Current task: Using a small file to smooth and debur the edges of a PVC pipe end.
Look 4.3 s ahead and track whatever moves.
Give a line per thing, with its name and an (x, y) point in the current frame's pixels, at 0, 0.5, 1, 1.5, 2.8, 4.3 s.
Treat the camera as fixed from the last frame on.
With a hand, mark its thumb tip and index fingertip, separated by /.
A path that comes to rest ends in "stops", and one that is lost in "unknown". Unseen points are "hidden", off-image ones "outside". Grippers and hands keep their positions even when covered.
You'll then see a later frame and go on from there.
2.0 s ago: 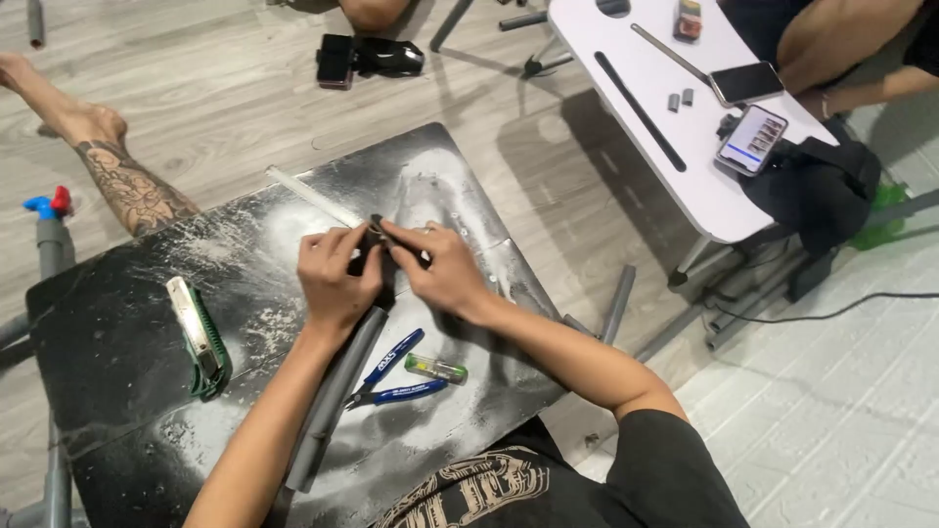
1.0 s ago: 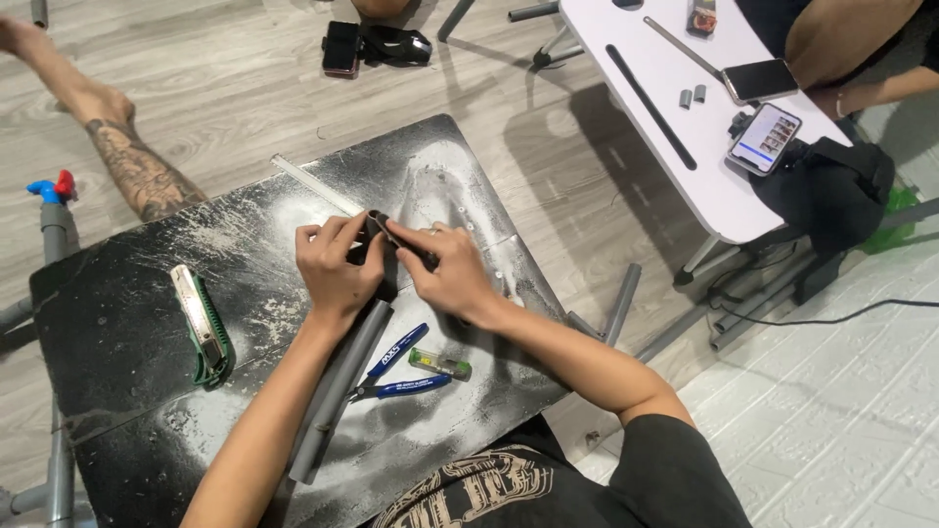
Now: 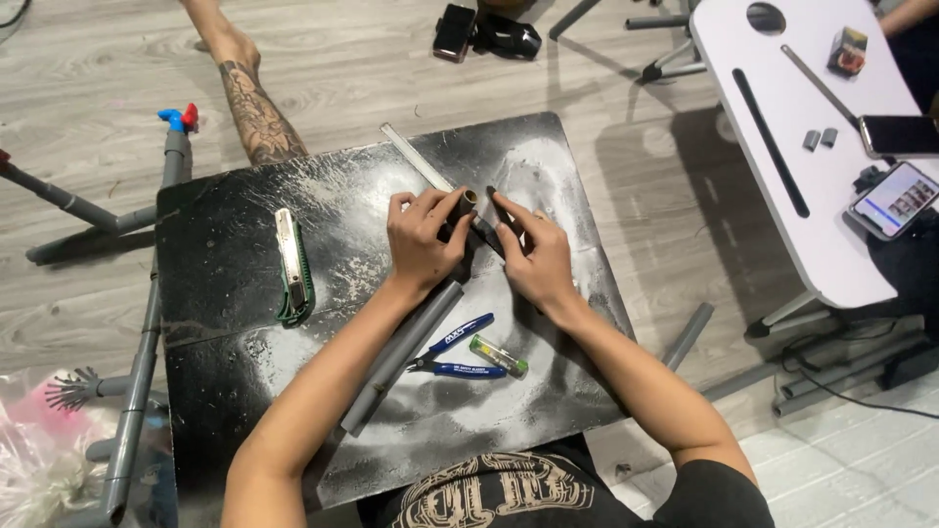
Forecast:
short gray PVC pipe piece: (459, 208) (475, 219) (474, 216) (466, 211) (469, 208) (463, 200)
flat black file: (505, 217) (498, 224) (497, 225) (495, 235) (504, 228) (508, 213)
left hand: (473, 210)/(468, 186) (481, 220)/(479, 201) (481, 220)/(478, 200) (477, 212)/(473, 190) (477, 213)/(479, 190) (472, 206)/(472, 182)
right hand: (501, 228)/(494, 195) (494, 230)/(485, 198) (493, 231)/(485, 200) (489, 236)/(478, 207) (502, 226)/(494, 196) (510, 220)/(504, 190)

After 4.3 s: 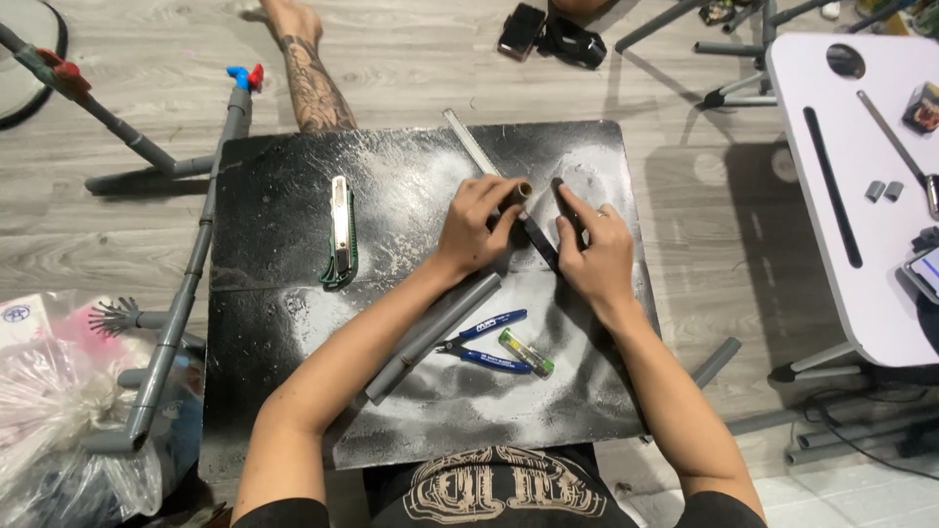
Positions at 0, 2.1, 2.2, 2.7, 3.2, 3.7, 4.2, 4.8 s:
short gray PVC pipe piece: (515, 197) hidden hidden (489, 195) (496, 204) (500, 212) (503, 210) (505, 201)
flat black file: (569, 213) (604, 255) (604, 255) (571, 226) (535, 232) (534, 237) (534, 236) (563, 223)
left hand: (523, 204)/(527, 179) (321, 295)/(274, 168) (402, 257)/(379, 165) (493, 204)/(503, 176) (502, 214)/(512, 188) (508, 222)/(515, 196) (510, 223)/(515, 195) (507, 208)/(521, 183)
right hand: (559, 223)/(558, 192) (817, 359)/(842, 338) (658, 217)/(694, 191) (569, 245)/(577, 216) (549, 245)/(516, 202) (530, 241)/(514, 210) (533, 235)/(520, 204) (552, 228)/(545, 208)

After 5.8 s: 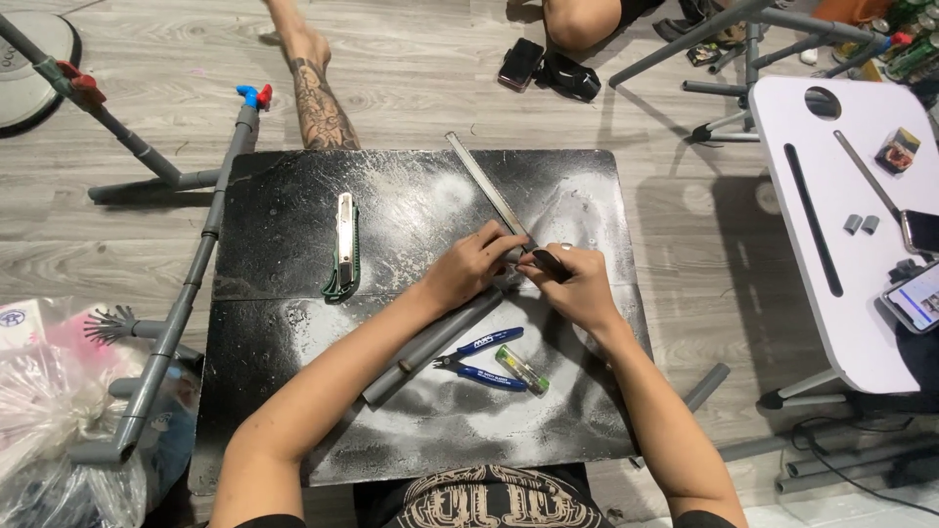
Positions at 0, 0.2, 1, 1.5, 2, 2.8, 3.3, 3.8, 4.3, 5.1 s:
short gray PVC pipe piece: (515, 254) (515, 258) (545, 224) hidden hidden (524, 244) (526, 245) (517, 234) (518, 240) (523, 241)
flat black file: (552, 264) (551, 265) (583, 245) (575, 238) (557, 260) (552, 267) (549, 262) (569, 244) (565, 260) (562, 275)
left hand: (510, 251)/(530, 237) (509, 248)/(517, 244) (499, 231)/(515, 212) (506, 234)/(511, 228) (507, 236)/(518, 222) (519, 243)/(521, 233) (519, 243)/(522, 233) (515, 236)/(515, 223) (510, 234)/(515, 222) (512, 239)/(525, 229)
right hand: (520, 268)/(522, 264) (520, 269)/(522, 268) (555, 241)/(559, 239) (562, 243)/(570, 242) (540, 249)/(540, 248) (535, 253)/(537, 253) (549, 263)/(540, 255) (570, 251)/(568, 235) (544, 246)/(547, 237) (534, 252)/(536, 254)

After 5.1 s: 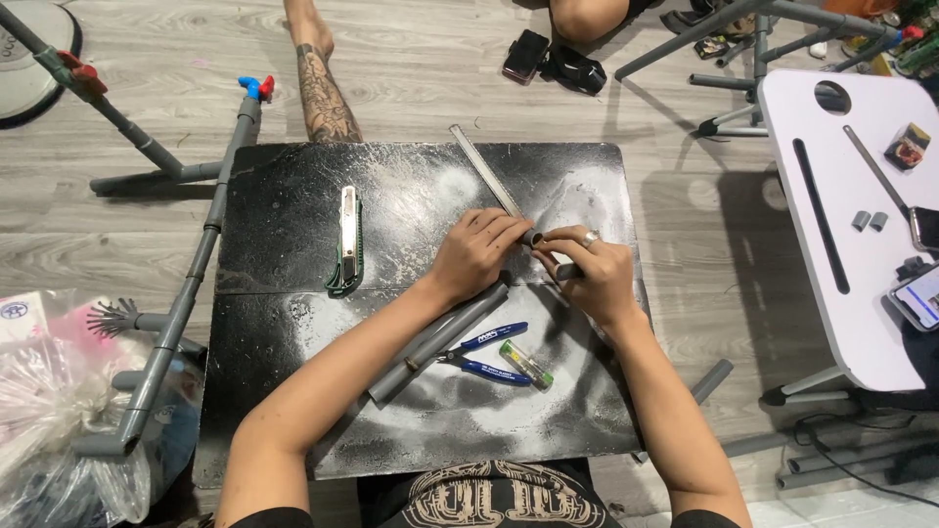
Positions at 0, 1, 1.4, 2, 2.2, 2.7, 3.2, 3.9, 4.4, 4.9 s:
flat black file: (569, 271) (576, 270) (583, 267) (582, 252) (590, 252) (592, 247) (592, 256) (580, 266) (594, 258) (597, 255)
left hand: (517, 234)/(530, 224) (507, 233)/(538, 219) (509, 230)/(537, 215) (500, 224)/(529, 209) (506, 223)/(526, 206) (524, 232)/(526, 217) (527, 248)/(528, 230) (522, 254)/(522, 241) (522, 255)/(524, 241) (523, 248)/(526, 232)
right hand: (539, 247)/(541, 250) (541, 251)/(542, 250) (540, 250)/(558, 251) (557, 247)/(554, 237) (557, 239)/(548, 235) (543, 240)/(540, 232) (547, 242)/(543, 242) (537, 251)/(534, 251) stops

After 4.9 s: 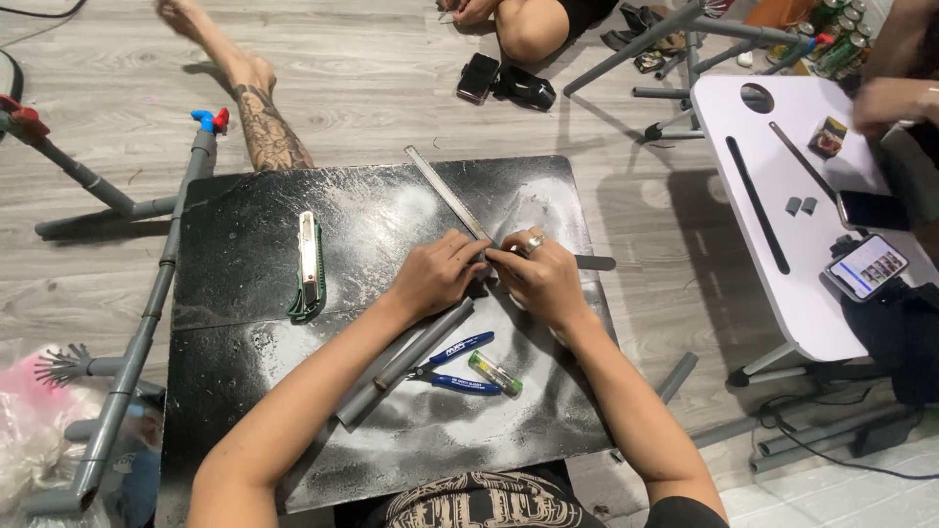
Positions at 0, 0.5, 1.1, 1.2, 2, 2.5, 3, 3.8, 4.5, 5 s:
left hand: (484, 258)/(486, 243) (485, 263)/(493, 238) (487, 267)/(494, 226) stops

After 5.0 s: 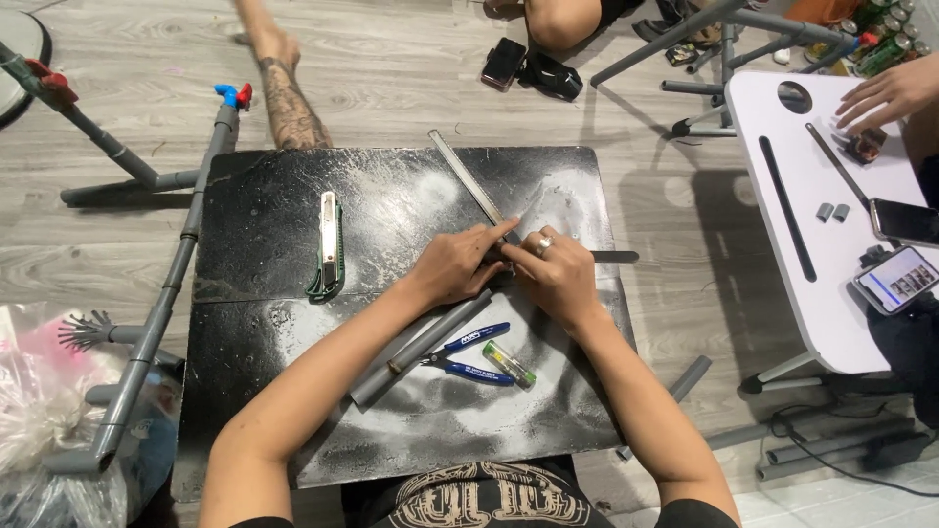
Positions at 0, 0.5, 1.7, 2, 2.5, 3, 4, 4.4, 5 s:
left hand: (501, 258)/(515, 217) (505, 257)/(517, 218) (505, 257)/(518, 215) (506, 258)/(518, 220) (504, 255)/(513, 218) (505, 258)/(516, 221) (505, 243)/(503, 231) (509, 257)/(504, 246) (494, 246)/(494, 242)
right hand: (523, 244)/(505, 245) (524, 242)/(508, 249) (523, 246)/(508, 246) (523, 243)/(508, 249) (522, 242)/(511, 245) (520, 241)/(509, 252) (518, 243)/(506, 246) (514, 260)/(512, 253) (512, 260)/(502, 258)

